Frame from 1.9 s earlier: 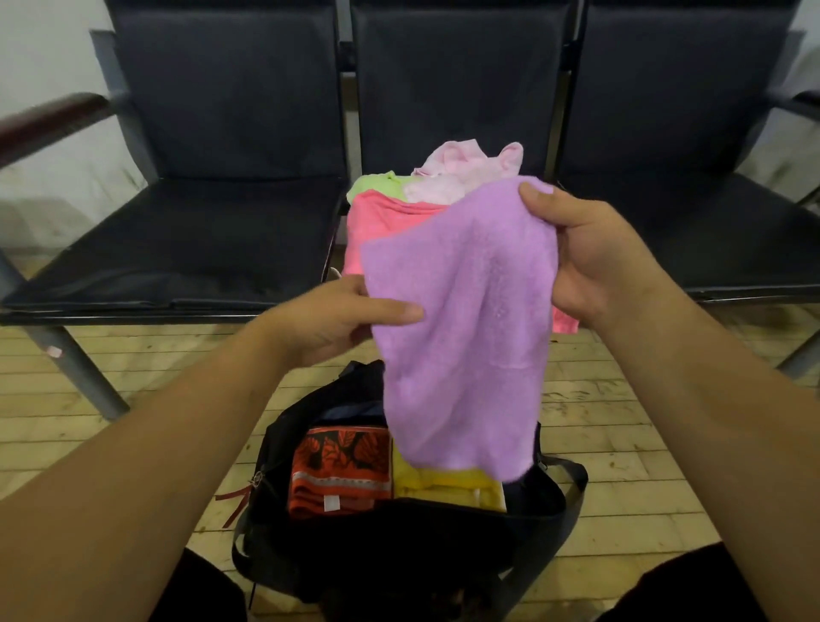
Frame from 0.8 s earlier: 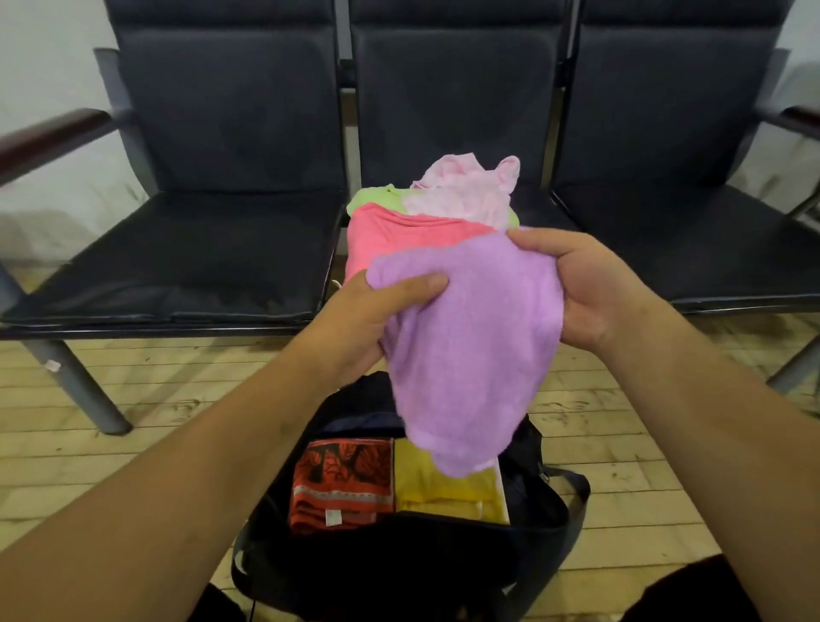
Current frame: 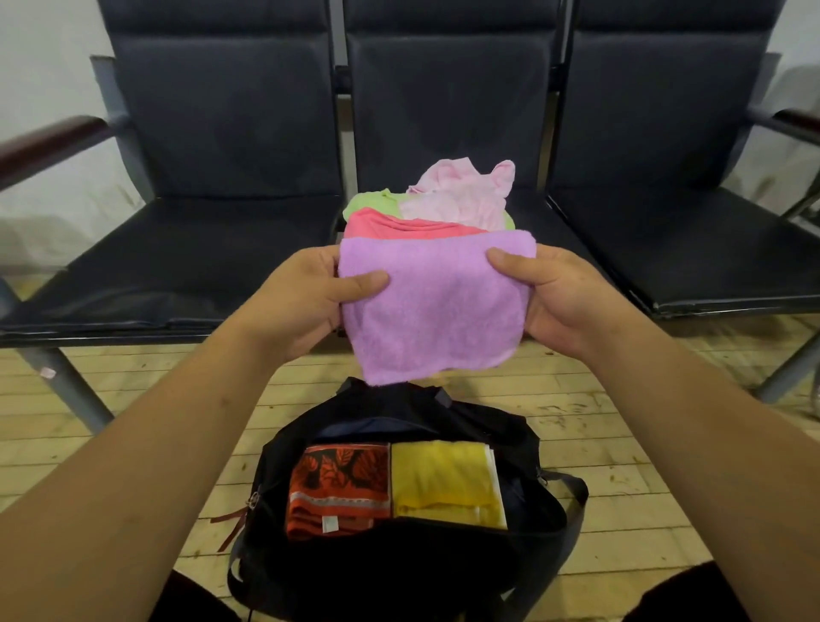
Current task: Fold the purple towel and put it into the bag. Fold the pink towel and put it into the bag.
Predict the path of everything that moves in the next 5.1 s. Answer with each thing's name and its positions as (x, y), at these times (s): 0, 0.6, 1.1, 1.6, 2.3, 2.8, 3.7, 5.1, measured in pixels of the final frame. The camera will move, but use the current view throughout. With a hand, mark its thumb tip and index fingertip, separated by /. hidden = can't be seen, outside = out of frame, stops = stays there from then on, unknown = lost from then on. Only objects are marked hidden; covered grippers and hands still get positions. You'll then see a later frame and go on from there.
purple towel: (436, 305) (411, 273) (349, 406) (332, 471) (332, 488) (329, 482) (335, 473) (331, 470)
bright pink towel: (410, 227) (410, 227) (410, 227) (410, 227) (410, 227) (410, 227) (410, 227) (447, 200)
left hand: (389, 274)/(398, 261) (348, 231)/(355, 206) (323, 378)/(319, 346) (321, 477)/(304, 437) (308, 530)/(305, 518) (324, 540)/(329, 520) (306, 447)/(304, 450) (392, 109)/(393, 119)
right hand: (487, 256)/(473, 253) (484, 228)/(473, 220) (389, 390)/(389, 358) (368, 477)/(376, 471) (364, 516)/(374, 519) (366, 556)/(365, 541) (404, 457)/(401, 468) (560, 183)/(545, 163)

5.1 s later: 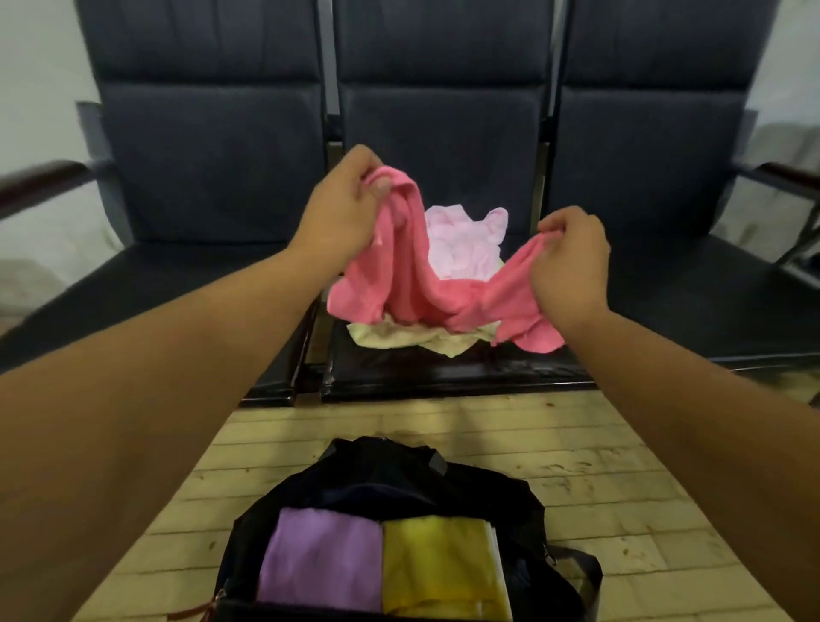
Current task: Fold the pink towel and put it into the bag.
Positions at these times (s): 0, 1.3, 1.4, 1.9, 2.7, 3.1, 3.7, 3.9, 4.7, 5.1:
bright pink towel: (442, 292) (477, 425) (476, 479) (471, 391) (471, 390) (428, 376) (447, 368) (466, 372) (436, 365) (413, 373)
left hand: (381, 175)/(381, 184) (408, 207)/(438, 227) (463, 154)/(477, 190) (245, 229)/(237, 246) outside outside (340, 193)/(309, 202) (297, 106)/(313, 137) outside outside
right hand: (557, 248)/(540, 228) (528, 105)/(504, 81) (471, 156)/(451, 146) outside outside outside outside outside outside outside

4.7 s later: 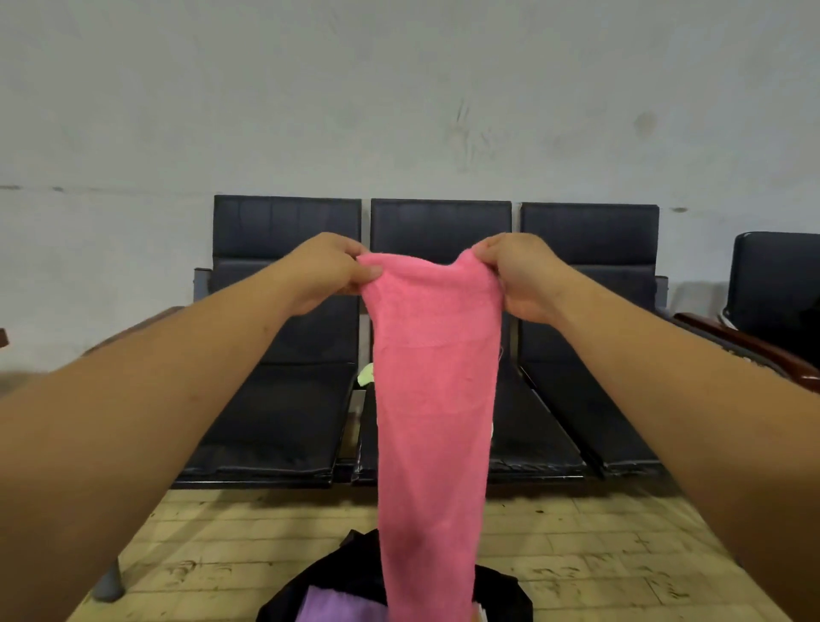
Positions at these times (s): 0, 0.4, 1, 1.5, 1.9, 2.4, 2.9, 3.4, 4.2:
bright pink towel: (433, 442) (420, 447) (423, 469) (412, 487) (452, 469) (424, 479) (450, 475) (426, 489) (428, 488)
left hand: (378, 274)/(381, 277) (389, 289)/(399, 287) (414, 384)/(428, 381) (391, 411)/(409, 415) (432, 457)/(435, 449) (406, 406)/(412, 411) (419, 444)/(427, 426) (398, 432)/(406, 423) (391, 434)/(394, 417)
right hand: (469, 252)/(464, 268) (435, 274)/(427, 279) (499, 326)/(454, 353) (429, 434)/(413, 431) (464, 404)/(451, 404) (454, 429)/(438, 436) (466, 408)/(461, 410) (472, 432)/(463, 426) (474, 443)/(472, 426)

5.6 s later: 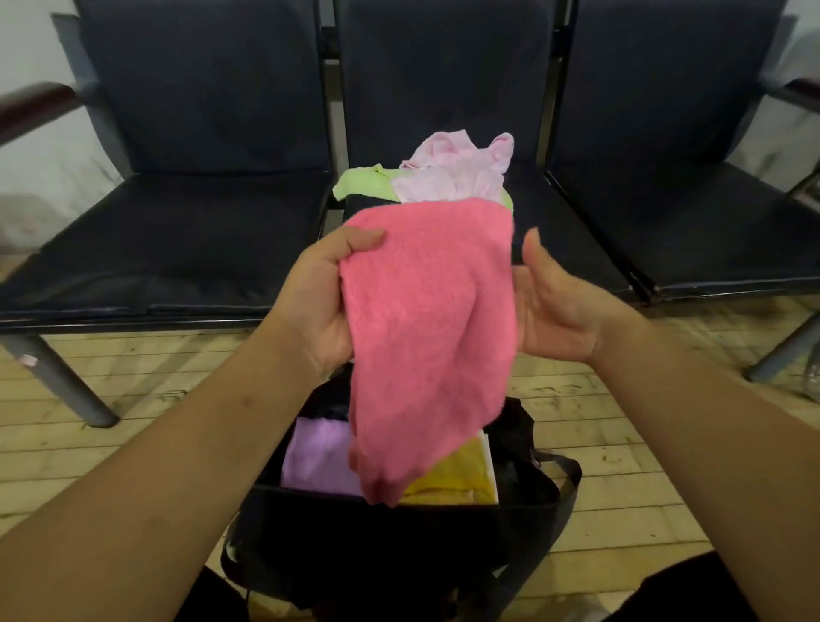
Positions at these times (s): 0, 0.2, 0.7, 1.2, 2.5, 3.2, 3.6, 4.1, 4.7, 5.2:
bright pink towel: (427, 333) (411, 317) (449, 348) (432, 335) (417, 314) (431, 313) (429, 368) (461, 344) (442, 392) (446, 372)
left hand: (394, 238)/(414, 224) (370, 224)/(386, 211) (425, 324)/(430, 309) (396, 264)/(400, 253) (360, 286)/(362, 249) (358, 243)/(363, 236) (366, 295)/(361, 310) (382, 327)/(457, 368) (363, 311)/(428, 361) (402, 377)/(420, 345)
right hand: (501, 235)/(443, 274) (448, 308)/(423, 290) (485, 215)/(455, 208) (488, 223)/(428, 278) (463, 305)/(455, 258) (474, 251)/(459, 251) (447, 356)/(427, 340) (475, 318)/(451, 287) (478, 380)/(429, 365) (507, 330)/(487, 342)

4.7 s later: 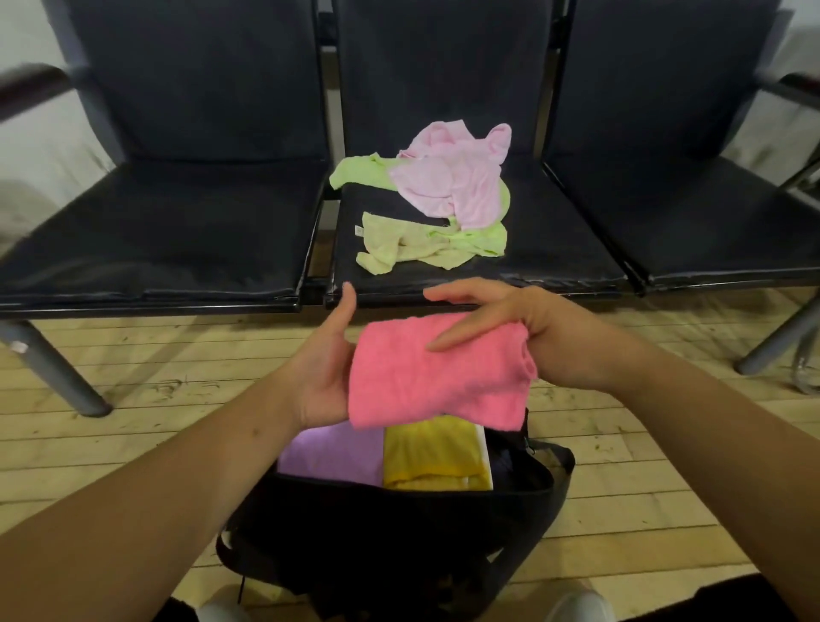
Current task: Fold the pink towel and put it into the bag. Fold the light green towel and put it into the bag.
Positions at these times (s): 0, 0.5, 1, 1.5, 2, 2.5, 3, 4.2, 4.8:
bright pink towel: (439, 372) (445, 353) (434, 442) (436, 440) (437, 457) (439, 474) (439, 468) (437, 461) (436, 468)
left hand: (361, 293)/(425, 344) (400, 354)/(418, 326) (400, 428)/(408, 421) (406, 441)/(410, 426) (414, 473)/(393, 464) (396, 529)/(383, 518) (403, 519)/(410, 520) (398, 448)/(383, 450) (395, 252)/(392, 243)
right hand: (475, 359)/(427, 343) (504, 313)/(485, 324) (458, 402)/(456, 408) (464, 438)/(465, 424) (451, 451)/(475, 451) (455, 466)/(461, 458) (465, 498)/(469, 479) (466, 453)/(484, 458) (470, 256)/(478, 255)

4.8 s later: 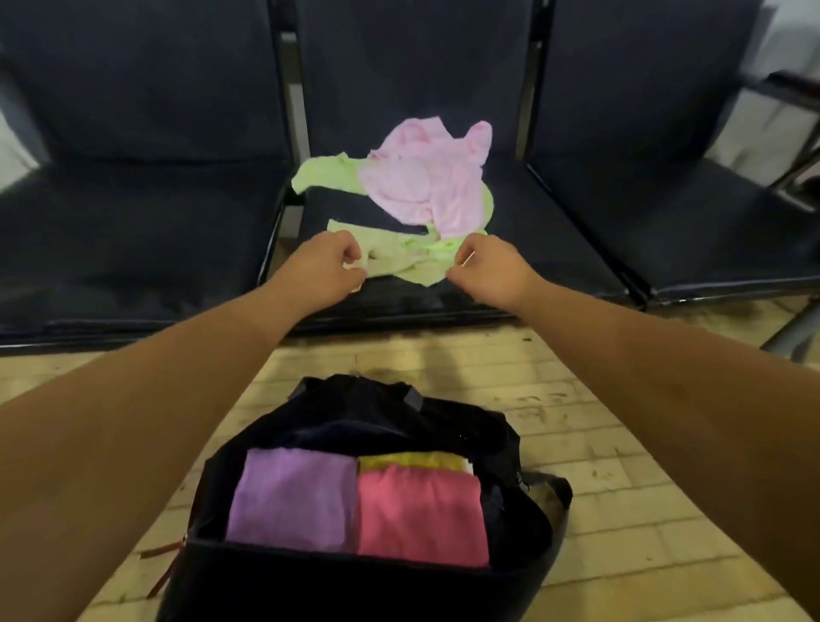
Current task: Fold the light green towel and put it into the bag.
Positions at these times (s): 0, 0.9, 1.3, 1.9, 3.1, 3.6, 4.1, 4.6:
light green towel with tag: (400, 255) (407, 340) (392, 388) (398, 376) (371, 367) (407, 448) (396, 374) (386, 391)
left hand: (363, 271)/(359, 260) (294, 241)/(321, 260) (287, 340)/(295, 343) (259, 244)/(292, 248) (367, 277)/(397, 258) (382, 274)/(369, 288) (382, 384)/(357, 383) (334, 316)/(297, 322)
right hand: (453, 273)/(461, 271) (499, 143)/(473, 162) (530, 256)/(504, 274) (529, 245)/(508, 260) (386, 292)/(397, 280) (378, 284)/(401, 287) (401, 300)/(424, 305) (431, 286)/(453, 298)

